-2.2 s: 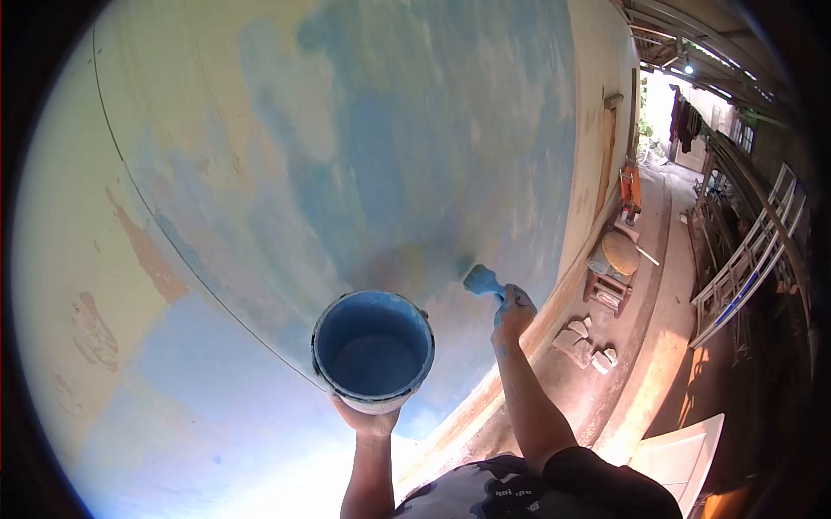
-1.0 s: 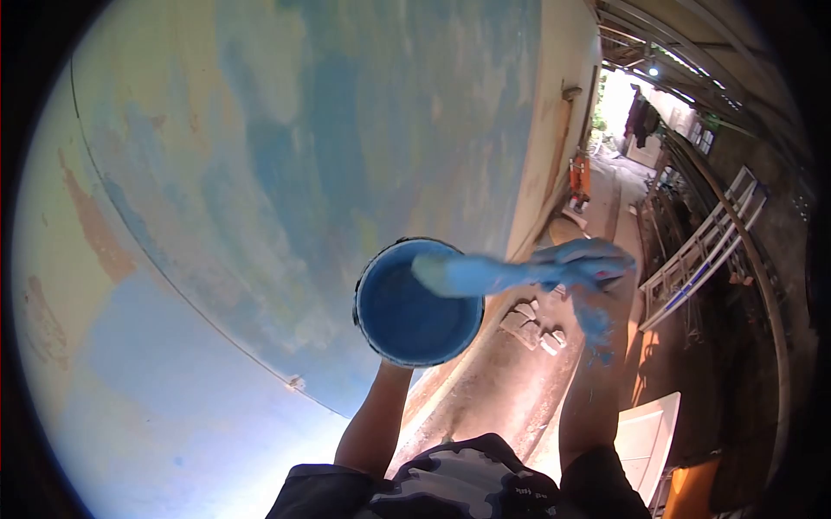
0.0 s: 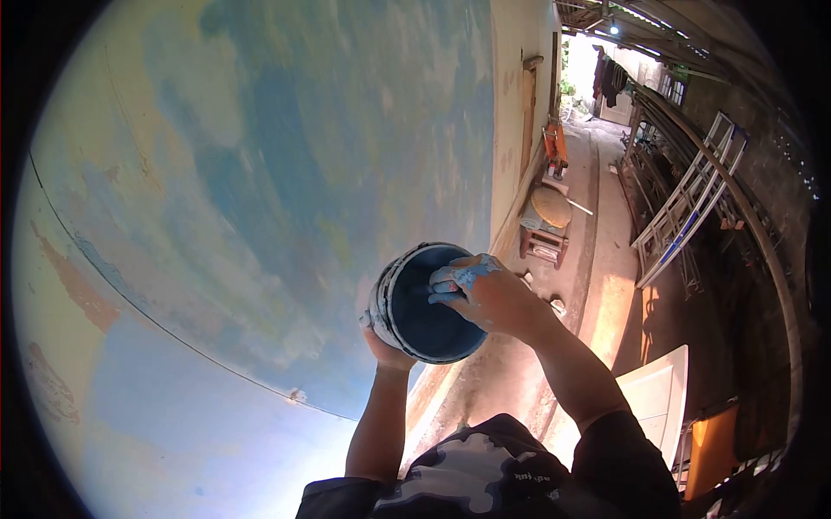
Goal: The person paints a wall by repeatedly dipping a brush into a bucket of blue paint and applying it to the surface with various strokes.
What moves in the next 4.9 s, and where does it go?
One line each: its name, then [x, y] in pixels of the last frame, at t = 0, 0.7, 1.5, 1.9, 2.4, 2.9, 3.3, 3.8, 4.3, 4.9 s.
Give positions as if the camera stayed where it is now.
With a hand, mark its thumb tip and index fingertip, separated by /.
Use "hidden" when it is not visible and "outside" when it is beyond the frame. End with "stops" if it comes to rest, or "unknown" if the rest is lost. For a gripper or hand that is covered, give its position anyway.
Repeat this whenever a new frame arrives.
small paint bucket: [426, 304] [341, 296] [191, 326] [90, 329] [107, 332] [125, 370] [156, 401] [202, 383] [209, 374] [203, 381]
blue-stained paintbrush: [435, 288] [332, 288] [73, 274] hidden hidden hidden hidden hidden [93, 283] [106, 291]
left hand: [365, 309]/[397, 281] [287, 333]/[318, 296] [176, 395]/[180, 336] [93, 408]/[82, 320] [109, 418]/[97, 332] [137, 455]/[116, 385] [172, 483]/[150, 420] [200, 458]/[190, 400] [202, 443]/[201, 391] [198, 445]/[192, 395]
right hand: [439, 301]/[438, 284] [363, 299]/[352, 271] [117, 237]/[83, 199] unknown

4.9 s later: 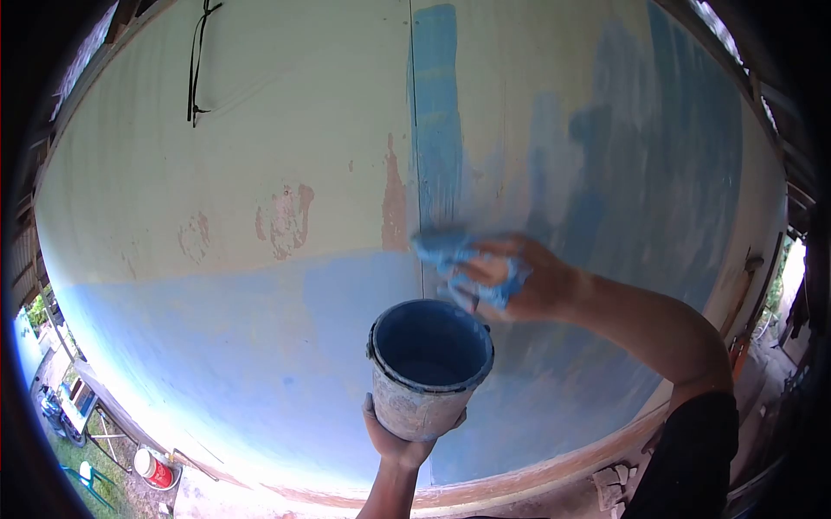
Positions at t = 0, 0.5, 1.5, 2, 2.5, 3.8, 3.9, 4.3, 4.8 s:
small paint bucket: [427, 367] [422, 386] [423, 398] [414, 413] [409, 425] [433, 398] [440, 389] [484, 362] [560, 342]
blue-stained paintbrush: [451, 257] [449, 298] [449, 318] [438, 315] [439, 326] [482, 164] [483, 188] [524, 270] [600, 323]
left hand: [367, 396]/[405, 366] [368, 407]/[402, 383] [372, 412]/[408, 391] [368, 424]/[406, 405] [362, 432]/[394, 416] [391, 401]/[428, 384] [398, 393]/[437, 376] [438, 364]/[476, 353] [519, 348]/[543, 337]
right hand: [467, 294]/[447, 271] [467, 344]/[444, 312] [462, 363]/[451, 338] [471, 363]/[445, 343] [455, 364]/[439, 353] [497, 222]/[482, 198] [493, 248]/[483, 222] [542, 303]/[537, 282] [622, 330]/[619, 306]

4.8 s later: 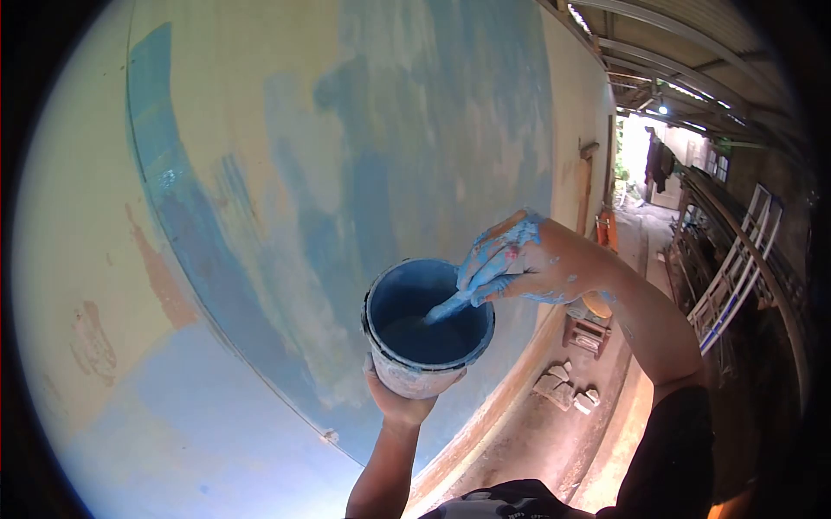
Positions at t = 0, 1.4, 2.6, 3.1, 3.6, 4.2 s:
small paint bucket: [426, 326] [455, 313] [330, 284] [315, 348] [328, 368] [335, 368]
blue-stained paintbrush: [460, 301] [490, 254] [247, 14] [224, 117] [222, 107] [237, 120]
left hand: [384, 357]/[404, 329] [401, 348]/[428, 312] [295, 332]/[323, 279] [280, 400]/[297, 352] [295, 419]/[309, 377] [304, 413]/[321, 376]
right hand: [491, 296]/[474, 271] [516, 271]/[506, 245] [287, 5]/outside [264, 156]/[237, 134] [267, 147]/[241, 126] [283, 166]/[264, 143]

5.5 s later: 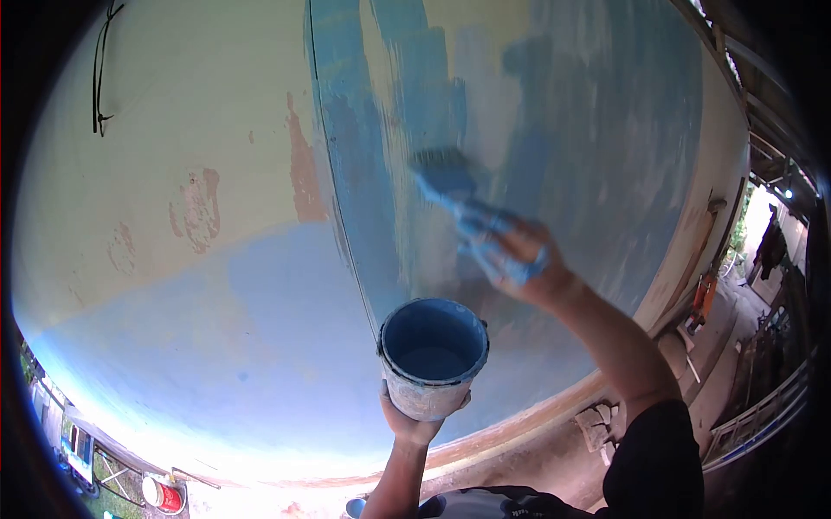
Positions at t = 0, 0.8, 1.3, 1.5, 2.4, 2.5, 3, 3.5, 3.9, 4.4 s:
small paint bucket: [432, 358] [417, 379] [422, 371] [426, 376] [437, 381] [444, 375] [484, 297] [476, 294] [478, 293] [475, 300]
blue-stained paintbrush: [451, 186] [455, 287] [486, 250] [476, 301] [513, 317] [520, 283] [541, 97] [567, 98] [552, 152] [573, 95]
left hand: [385, 379]/[418, 354] [374, 403]/[402, 378] [381, 387]/[413, 365] [382, 390]/[416, 369] [390, 396]/[420, 377] [396, 387]/[427, 371] [426, 316]/[455, 296] [431, 312]/[465, 292] [430, 312]/[465, 291] [431, 314]/[471, 295]
right hand: [477, 252]/[467, 230] [475, 331]/[473, 316] [501, 299]/[499, 282] [492, 337]/[490, 324] [527, 330]/[530, 316] [541, 299]/[545, 284] [566, 105]/[561, 91] [580, 135]/[578, 113] [573, 183]/[569, 165] [580, 134]/[582, 116]

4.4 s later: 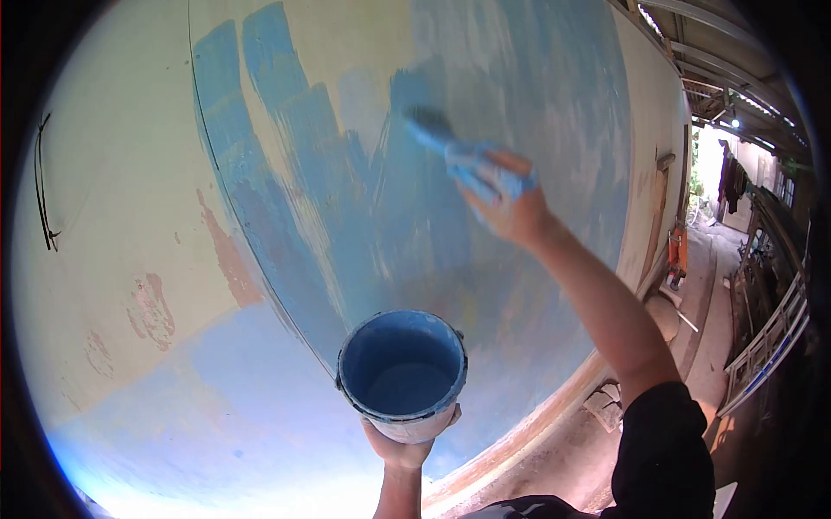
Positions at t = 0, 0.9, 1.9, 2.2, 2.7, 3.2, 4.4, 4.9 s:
small paint bucket: [403, 375] [387, 415] [371, 427] [365, 434] [350, 444] [355, 443] [340, 462] [345, 462]
blue-stained paintbrush: [444, 140] [420, 300] [428, 239] [413, 325] [386, 197] [409, 371] [373, 337] [479, 397]
left hand: [363, 398]/[398, 371] [354, 435]/[387, 411] [341, 448]/[366, 424] [340, 457]/[366, 432] [329, 467]/[353, 442] [331, 467]/[355, 440] [324, 487]/[343, 463] [321, 481]/[346, 461]
right hand: [463, 181]/[458, 162] [442, 312]/[441, 302] [454, 273]/[436, 260] [432, 348]/[411, 340] [418, 243]/[398, 228] [415, 388]/[411, 383] [389, 351]/[387, 342] [484, 395]/[485, 394]

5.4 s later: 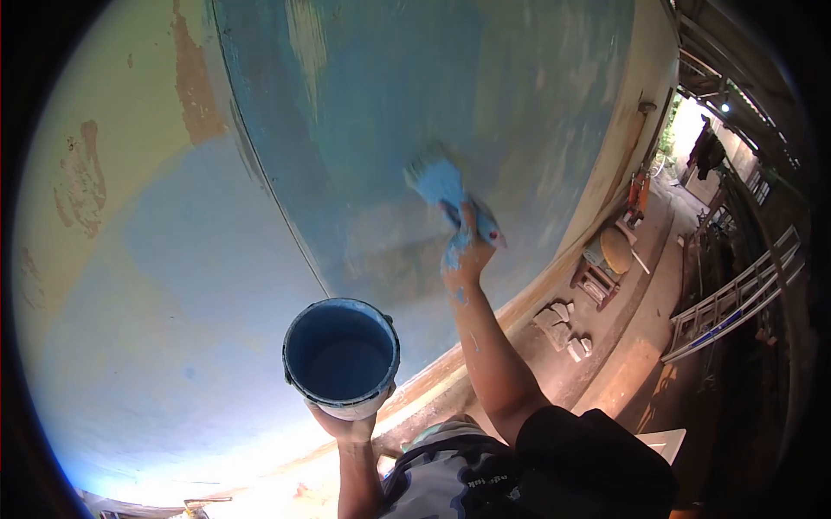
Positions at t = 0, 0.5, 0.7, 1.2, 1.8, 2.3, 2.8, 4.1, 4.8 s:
small paint bucket: [341, 357] [353, 353] [356, 352] [354, 355] [352, 359] [337, 366] [336, 373] [326, 379] [323, 378]
blue-stained paintbrush: [447, 191] [472, 240] [463, 179] [479, 258] [465, 263] [414, 244] [430, 298] [384, 227] [393, 334]
right hand: [465, 205]/[467, 202] [488, 233]/[489, 238] [480, 190]/[481, 187] [492, 250]/[496, 254] [472, 263]/[475, 259] [425, 259]/[429, 247] [442, 302]/[443, 305] [395, 266]/[391, 241] [397, 342]/[392, 334]

